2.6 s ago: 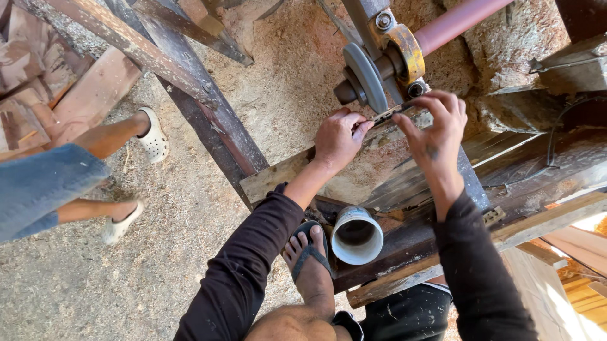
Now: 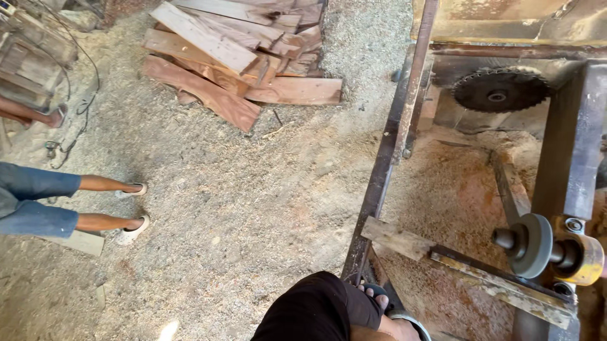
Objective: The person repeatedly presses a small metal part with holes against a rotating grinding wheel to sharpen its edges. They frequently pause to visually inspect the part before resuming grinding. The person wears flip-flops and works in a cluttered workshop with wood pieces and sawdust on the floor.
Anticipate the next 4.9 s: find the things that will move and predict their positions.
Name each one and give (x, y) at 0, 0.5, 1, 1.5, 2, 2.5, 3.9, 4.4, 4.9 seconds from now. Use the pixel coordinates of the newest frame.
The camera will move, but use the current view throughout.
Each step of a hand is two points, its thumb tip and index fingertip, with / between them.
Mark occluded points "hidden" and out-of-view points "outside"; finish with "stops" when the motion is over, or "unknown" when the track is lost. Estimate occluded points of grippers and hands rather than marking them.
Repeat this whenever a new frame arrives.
small metal blade with holes: hidden hidden hidden (436, 295) (444, 310) outside outside outside outside
left hand: outside outside outside (443, 299)/(442, 294) (440, 294)/(441, 289) outside/(442, 332) outside outside (447, 327)/(432, 326)

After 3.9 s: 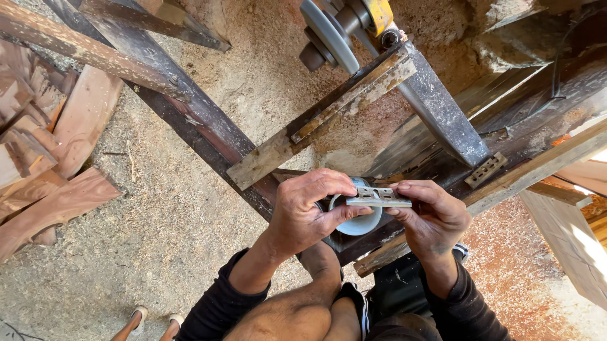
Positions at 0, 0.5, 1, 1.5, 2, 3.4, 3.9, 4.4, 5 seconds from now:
small metal blade with holes: (378, 197) (379, 193) (370, 177) (364, 168) (367, 168) (350, 88) (365, 78) (365, 75) (370, 73)
left hand: (366, 215)/(353, 193) (368, 208)/(355, 189) (350, 169)/(347, 175) (349, 175)/(347, 164) (353, 177)/(351, 165) (335, 95)/(329, 97) (349, 89)/(340, 95) (355, 85)/(344, 88) (347, 91)/(341, 95)
right hand: (390, 211)/(401, 187) (395, 202)/(404, 183) (395, 172)/(388, 172) (383, 176)/(382, 165) (384, 174)/(383, 162) (395, 86)/(403, 69) (379, 77)/(392, 54) (372, 64)/(386, 46) (386, 55)/(398, 35)

